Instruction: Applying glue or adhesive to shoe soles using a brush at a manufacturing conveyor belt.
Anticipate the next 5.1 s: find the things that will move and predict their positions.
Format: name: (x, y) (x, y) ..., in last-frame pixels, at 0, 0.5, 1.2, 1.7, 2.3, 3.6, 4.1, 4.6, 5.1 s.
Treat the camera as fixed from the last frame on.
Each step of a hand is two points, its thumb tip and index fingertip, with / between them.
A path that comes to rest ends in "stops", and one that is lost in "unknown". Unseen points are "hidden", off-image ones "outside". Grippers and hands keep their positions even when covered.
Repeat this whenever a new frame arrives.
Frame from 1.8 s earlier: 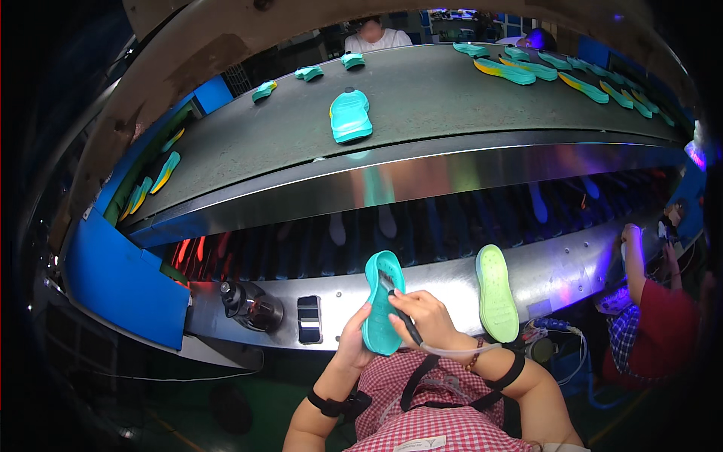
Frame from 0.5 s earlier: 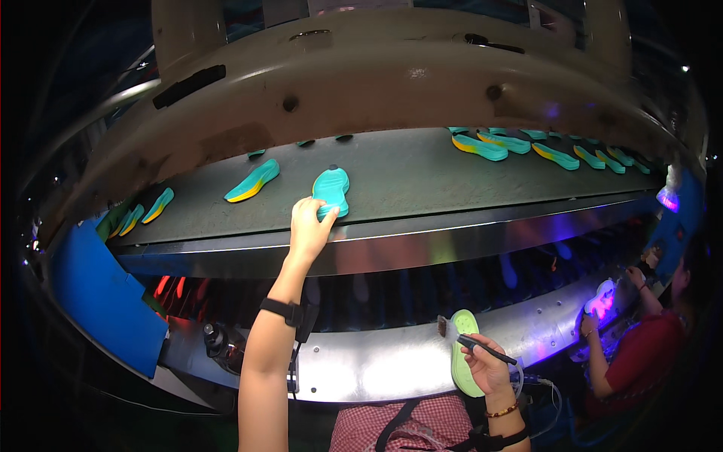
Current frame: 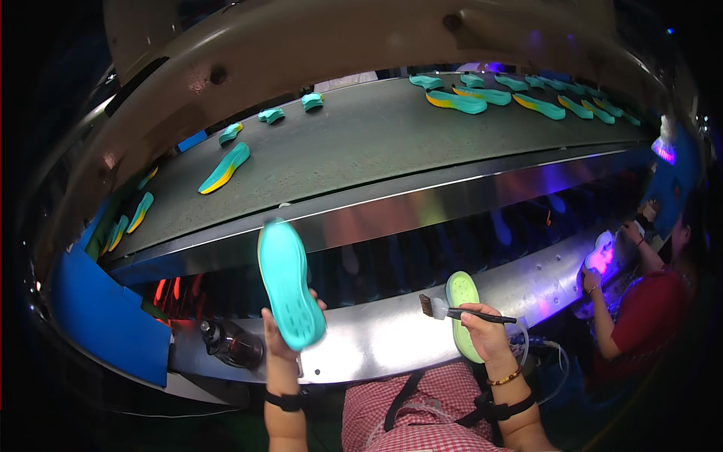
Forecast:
black-handled glue brush with tube: (463, 313) (410, 328) (421, 366) (408, 367) (424, 374) (451, 367) (461, 383) (430, 400) (442, 364)
teal and yellow shoe sole: (289, 284) (387, 356) (360, 348) (357, 348) (331, 341) (406, 362) (371, 352) (359, 349) (355, 347)
left hand: (278, 310)/(299, 290) (340, 341)/(393, 326) (318, 338)/(360, 323) (309, 339)/(362, 321) (275, 345)/(330, 313) (373, 357)/(400, 358) (319, 345)/(351, 334) (309, 343)/(362, 321) (302, 347)/(350, 315)
right hand: (463, 317)/(461, 306) (408, 332)/(405, 323) (415, 377)/(406, 368) (409, 379)/(397, 368) (422, 381)/(410, 371) (455, 377)/(440, 375) (458, 390)/(445, 381) (425, 399)/(416, 393) (437, 383)/(427, 371)

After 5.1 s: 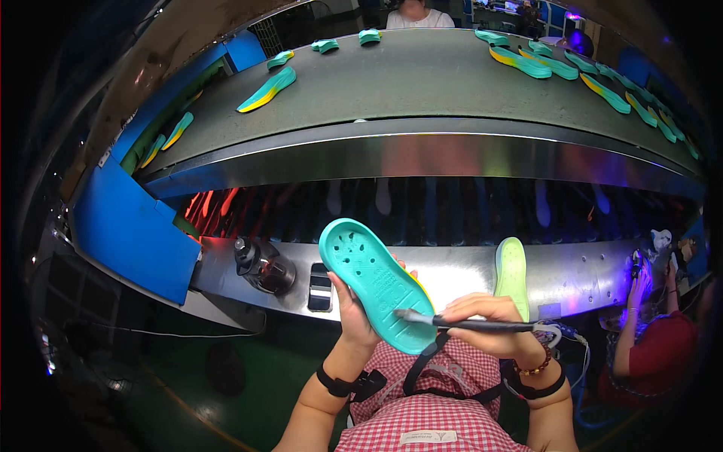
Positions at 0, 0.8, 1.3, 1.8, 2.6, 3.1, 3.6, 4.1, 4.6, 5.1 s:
black-handled glue brush with tube: (461, 323) (449, 327) (457, 333) (477, 335) (497, 329) (455, 323) (461, 299) (486, 278) (477, 301) (474, 283)
teal and yellow shoe sole: (377, 285) (403, 252) (412, 245) (455, 301) (432, 301) (439, 280) (433, 275) (421, 278) (430, 280) (430, 281)
left hand: (323, 274)/(380, 250) (360, 277)/(386, 244) (357, 270)/(406, 248) (428, 295)/(451, 291) (410, 296)/(427, 289) (408, 283)/(432, 272) (410, 283)/(426, 269) (393, 283)/(419, 276) (397, 283)/(427, 277) (402, 283)/(430, 276)
right hand: (450, 343)/(444, 327) (442, 339)/(436, 323) (452, 347)/(443, 333) (480, 350)/(463, 345) (492, 340)/(480, 330) (448, 325)/(443, 315) (454, 297)/(455, 286) (482, 277)/(477, 269) (476, 306)/(472, 290) (481, 298)/(470, 286)

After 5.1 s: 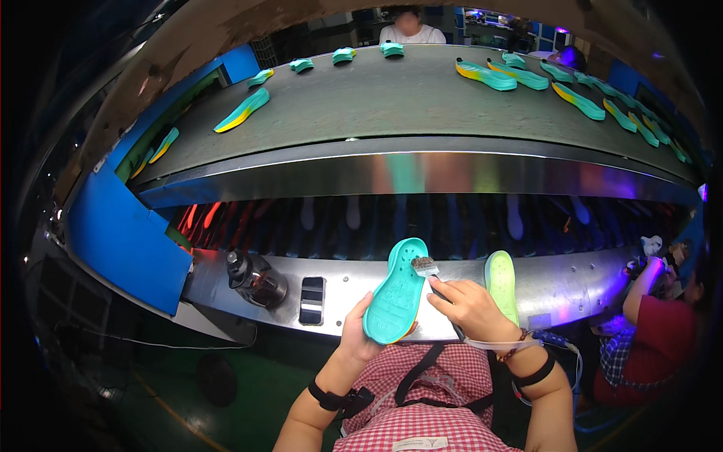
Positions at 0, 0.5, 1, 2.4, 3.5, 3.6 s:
black-handled glue brush with tube: (441, 294) (438, 302) (449, 315) (458, 322) (524, 300) (525, 300)
teal and yellow shoe sole: (396, 292) (402, 295) (401, 288) (411, 292) (253, 117) (253, 117)
left hand: (370, 293)/(399, 287) (382, 297)/(406, 288) (373, 294)/(403, 286) (387, 299)/(413, 290) (447, 149)/(425, 129) (449, 151)/(424, 131)
right hand: (448, 309)/(436, 297) (443, 313)/(441, 306) (440, 325)/(433, 318) (446, 327)/(442, 317) (525, 302)/(519, 296) (523, 303)/(518, 297)

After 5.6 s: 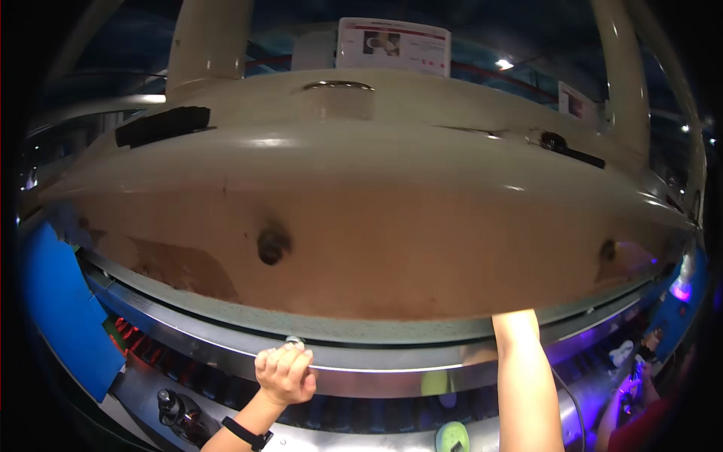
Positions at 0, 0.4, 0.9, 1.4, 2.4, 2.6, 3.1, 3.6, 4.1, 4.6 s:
teal and yellow shoe sole: hidden hidden (391, 320) outside outside outside outside outside outside outside
teal and yellow shoe sole: hidden hidden (429, 294) (422, 307) stops
left hand: (312, 373)/(308, 354) (312, 370)/(308, 351) (323, 373)/(319, 355) outside outside outside outside outside outside outside
right hand: (454, 276)/(462, 263) (419, 269)/(428, 256) (396, 342)/(400, 322) outside outside/(470, 444) outside outside outside outside outside

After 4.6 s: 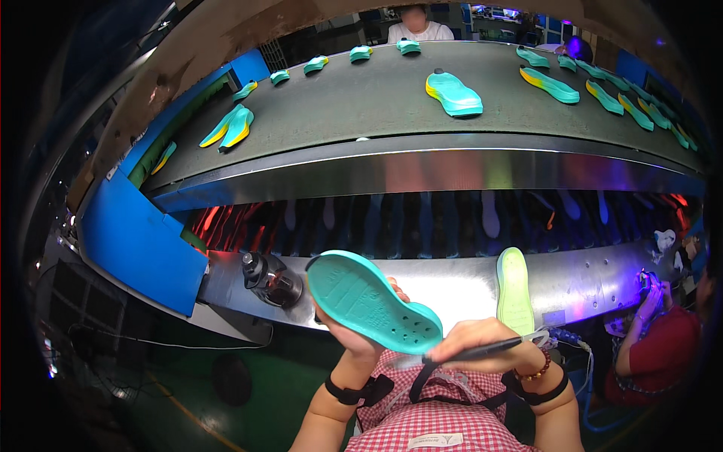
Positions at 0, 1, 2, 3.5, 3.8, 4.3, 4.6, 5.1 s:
black-handled glue brush with tube: (461, 354) (462, 359) (494, 359) (482, 366) (485, 333) (504, 339) (502, 350) (515, 350)
teal and yellow shoe sole: (371, 303) (440, 288) (435, 329) (398, 308) (426, 276) (433, 271) (437, 264) (480, 321)
left hand: (312, 297)/(376, 272) (392, 305)/(423, 294) (401, 331)/(429, 325) (340, 300)/(401, 272) (378, 302)/(424, 271) (384, 299)/(429, 272) (388, 293)/(432, 270) (452, 312)/(470, 312)
right hand: (449, 362)/(439, 348) (458, 369)/(447, 355) (495, 364)/(484, 355) (476, 376)/(466, 364) (482, 342)/(471, 331) (488, 351)/(479, 338) (486, 362)/(477, 349) (506, 363)/(492, 360)

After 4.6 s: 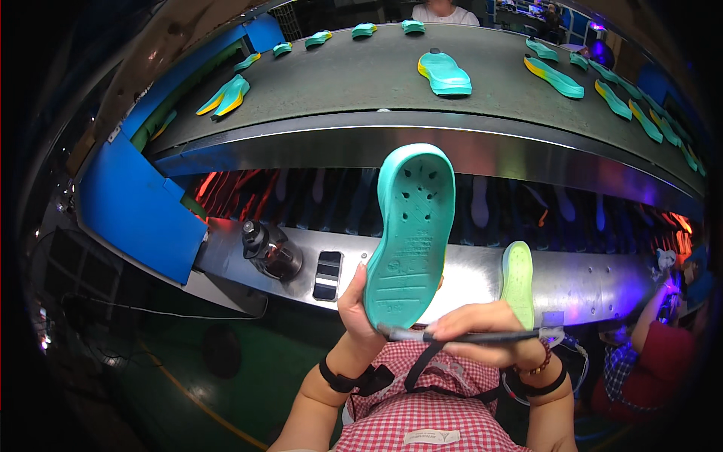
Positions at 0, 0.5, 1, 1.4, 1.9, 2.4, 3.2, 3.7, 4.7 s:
black-handled glue brush with tube: (456, 336) (477, 341) (500, 337) (472, 330) (477, 308) (461, 304) (485, 344) (544, 302) (536, 296)
teal and yellow shoe sole: (410, 238) (453, 306) (440, 310) (455, 295) (444, 281) (440, 283) (447, 276) (268, 80) (268, 80)
teal and yellow shoe sole: (444, 73) (444, 73) (444, 73) (444, 73) (444, 73) (444, 73) (444, 73) (444, 73) (443, 305)
left hand: (358, 264)/(408, 246) (426, 293)/(447, 297) (422, 299)/(437, 302) (418, 286)/(444, 281) (415, 280)/(441, 274) (418, 283)/(438, 272) (414, 281)/(435, 264) (424, 77)/(415, 57) (426, 289)/(455, 286)
right hand: (452, 351)/(443, 335) (476, 357)/(460, 350) (498, 341)/(481, 332) (474, 336)/(462, 324) (470, 313)/(469, 301) (457, 311)/(459, 295) (484, 355)/(475, 337) (547, 310)/(544, 293) (538, 299)/(537, 288)

